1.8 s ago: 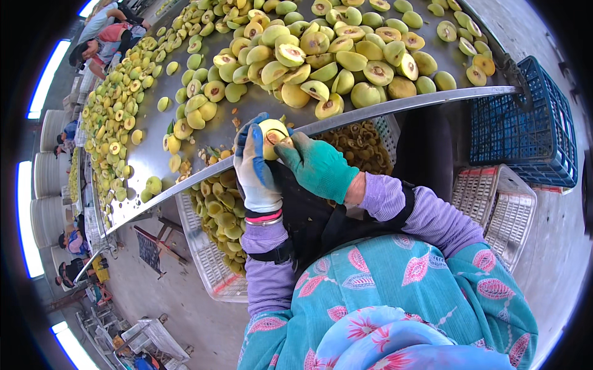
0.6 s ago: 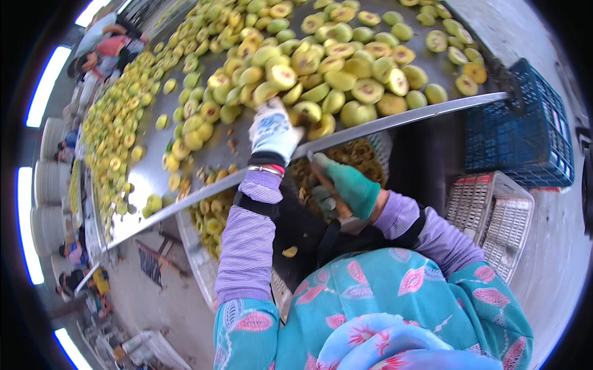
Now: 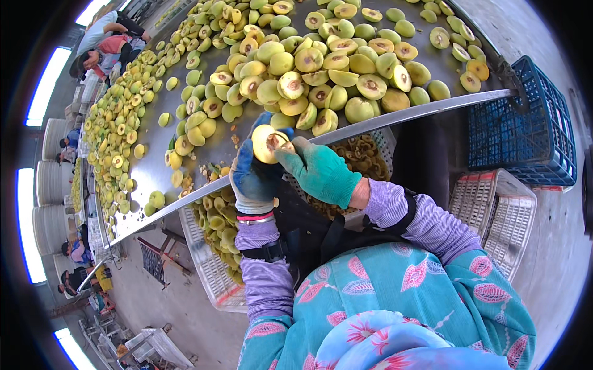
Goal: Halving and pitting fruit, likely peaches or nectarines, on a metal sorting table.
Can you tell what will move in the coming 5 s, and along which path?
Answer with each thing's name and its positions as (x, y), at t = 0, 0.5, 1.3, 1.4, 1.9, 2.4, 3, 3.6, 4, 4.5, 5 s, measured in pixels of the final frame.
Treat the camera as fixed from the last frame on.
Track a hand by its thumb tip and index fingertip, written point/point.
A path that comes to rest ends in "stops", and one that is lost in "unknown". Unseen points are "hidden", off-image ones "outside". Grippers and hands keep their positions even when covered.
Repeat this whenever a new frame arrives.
wooden-handled pitting knife: (287, 148) (286, 161) (304, 200) (303, 201) (294, 207) (286, 192) hidden hidden (287, 153) hidden hidden
yellow-green peach half: (269, 143) (273, 152) (286, 148) (285, 147) (274, 157) (275, 169) hidden hidden hidden hidden hidden
yellow-green peach half: hidden hidden hidden hidden hidden hidden hidden hidden (273, 150) (282, 147) (274, 174)
left hand: (246, 141)/(272, 121) (263, 143)/(266, 131) (271, 129)/(280, 133) (276, 128)/(281, 132) (260, 143)/(272, 143) (270, 159)/(279, 158) (209, 197)/(225, 194) (268, 140)/(254, 119) (249, 135)/(268, 129) (261, 131)/(275, 129) (252, 158)/(265, 155)
right hand: (280, 152)/(294, 154) (280, 163)/(291, 164) (283, 155)/(282, 174) (286, 153)/(280, 180) (273, 164)/(276, 191) (273, 170)/(284, 191) (232, 219)/(255, 237) (309, 164)/(304, 186) (282, 158)/(300, 157) (284, 161)/(284, 168) (267, 187)/(286, 211)

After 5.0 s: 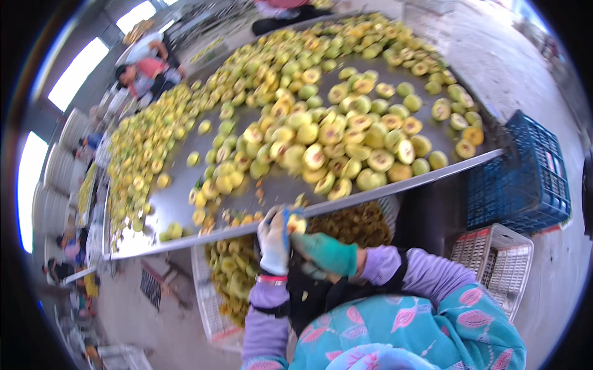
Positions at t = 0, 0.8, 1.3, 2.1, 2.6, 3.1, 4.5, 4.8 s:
wooden-handled pitting knife: hidden (293, 213) (290, 223) (303, 261) (318, 244) (305, 206) (340, 256) (287, 213)
yellow-green peach half: hidden (232, 190) (280, 211) hidden hidden hidden hidden hidden
yellow-green peach half: (199, 199) (199, 199) (199, 199) (199, 199) (200, 198) (287, 217) (237, 256) hidden
yellow-green peach half: (209, 190) (209, 190) (209, 190) (209, 190) (209, 190) (209, 190) (209, 190) (254, 203)
left hand: (280, 208)/(290, 208) (231, 184)/(231, 177) (276, 204)/(272, 193) (202, 210)/(192, 209) (207, 198)/(201, 188) (280, 208)/(288, 198) (219, 205)/(210, 209) (258, 193)/(255, 183)
right hand: (291, 233)/(303, 256) (295, 212)/(302, 226) (284, 224)/(292, 226) (294, 239)/(300, 260) (308, 221)/(309, 243) (297, 214)/(301, 206) (327, 231)/(324, 247) (291, 220)/(300, 218)

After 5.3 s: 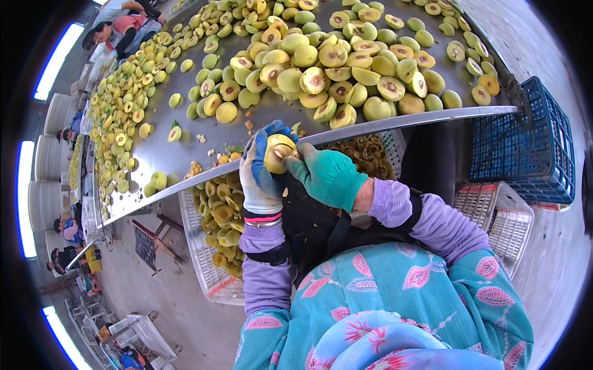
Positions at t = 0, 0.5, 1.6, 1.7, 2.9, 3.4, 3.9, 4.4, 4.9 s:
wooden-handled pitting knife: (293, 157) (302, 151) hidden hidden hidden (304, 206) (342, 188) (303, 137) (301, 143)
yellow-green peach half: (279, 154) (290, 148) (304, 140) (303, 141) (300, 162) (271, 169) hidden hidden hidden
yellow-green peach half: (312, 80) (312, 80) (312, 80) (312, 80) (312, 80) (312, 80) (302, 104) (290, 133) (308, 140)
left hand: (257, 132)/(278, 124) (286, 136)/(293, 125) (288, 127)/(296, 124) (289, 126)/(297, 123) (305, 149)/(313, 153) (252, 157)/(264, 155) (310, 91)/(308, 79) (273, 118)/(281, 109) (296, 119)/(305, 121)
right hand: (288, 162)/(305, 158) (297, 157)/(306, 158) (304, 155)/(307, 159) (304, 155)/(306, 158) (289, 161)/(297, 182) (274, 175)/(287, 205) (332, 160)/(333, 185) (300, 139)/(313, 143) (306, 151)/(303, 160)

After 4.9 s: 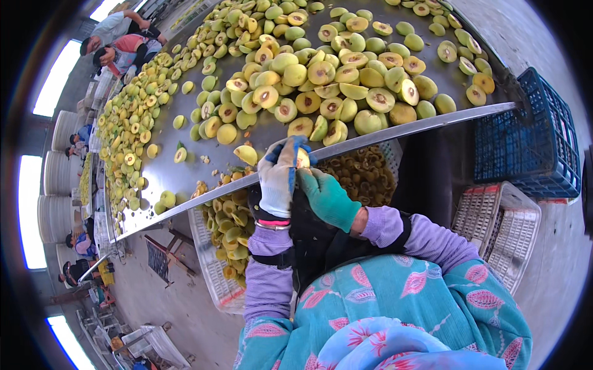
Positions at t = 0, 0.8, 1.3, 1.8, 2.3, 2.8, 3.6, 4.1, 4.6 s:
wooden-handled pitting knife: (296, 163) (293, 173) (293, 165) (296, 175) (326, 219) (311, 229) (307, 141) (316, 170) (322, 193)
yellow-green peach half: (246, 154) (243, 145) (279, 160) (285, 173) (300, 172) (268, 194) hidden hidden hidden
yellow-green peach half: (300, 128) (300, 128) (300, 128) (300, 128) (300, 128) (300, 128) (290, 153) (308, 164) hidden
left hand: (290, 139)/(299, 140) (251, 145)/(246, 131) (249, 146)/(274, 134) (259, 151)/(284, 148) (282, 164)/(286, 153) (254, 183)/(267, 176) (279, 137)/(291, 128) (287, 149)/(299, 146) (223, 209)/(216, 208)
right hand: (300, 170)/(300, 177) (296, 171)/(302, 181) (287, 171)/(302, 166) (291, 179)/(305, 173) (301, 180)/(300, 194) (290, 200)/(301, 230) (308, 141)/(313, 147) (311, 176)/(319, 178) (319, 190)/(323, 200)

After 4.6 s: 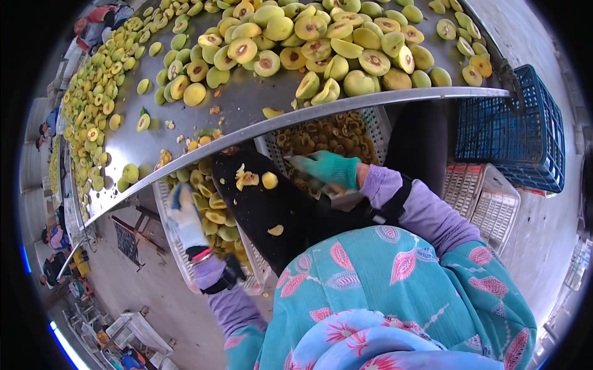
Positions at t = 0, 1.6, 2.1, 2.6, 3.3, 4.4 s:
wooden-handled pitting knife: (296, 162) hidden (291, 115) hidden hidden (311, 128)
yellow-green peach half: (267, 63) hidden (274, 110) (284, 112) (285, 112) hidden
left hand: (185, 184)/(178, 184) (264, 96)/(255, 82) (250, 93)/(265, 87) (276, 102)/(273, 91) (264, 105)/(267, 94) (293, 70)/(272, 57)
right hand: (293, 159)/(297, 170) (308, 136)/(318, 126) (291, 118)/(305, 122) (289, 127)/(287, 128) (280, 133)/(278, 122) (310, 121)/(303, 144)

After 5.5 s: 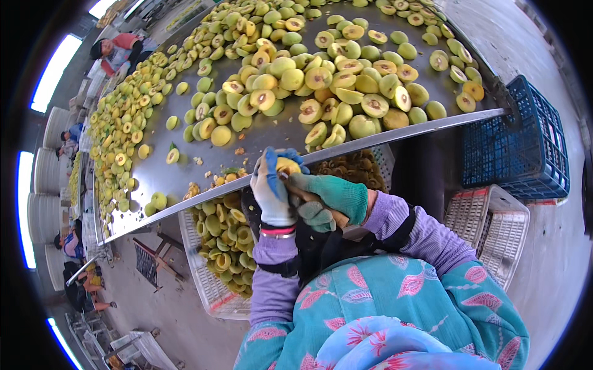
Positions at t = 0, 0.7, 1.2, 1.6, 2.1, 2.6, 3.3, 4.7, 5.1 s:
wooden-handled pitting knife: (312, 198) (306, 158) (288, 158) (297, 154) (308, 154) (307, 176) (306, 211) hidden hidden
yellow-green peach half: (221, 136) (235, 135) (274, 152) (286, 151) (297, 151) (301, 150) (267, 184) hidden hidden
left hand: (266, 150)/(286, 152) (228, 124)/(234, 122) (255, 136)/(274, 126) (273, 132)/(288, 132) (301, 142)/(292, 128) (301, 137)/(306, 130) (246, 169)/(267, 163) (275, 138)/(282, 138) (282, 132)/(291, 131)
right hand: (293, 178)/(296, 204) (303, 159)/(305, 165) (284, 162)/(298, 161) (294, 167)/(298, 153) (306, 158)/(319, 156) (309, 158)/(306, 154) (293, 184)/(299, 215) (291, 166)/(292, 152) (300, 153)/(297, 159)

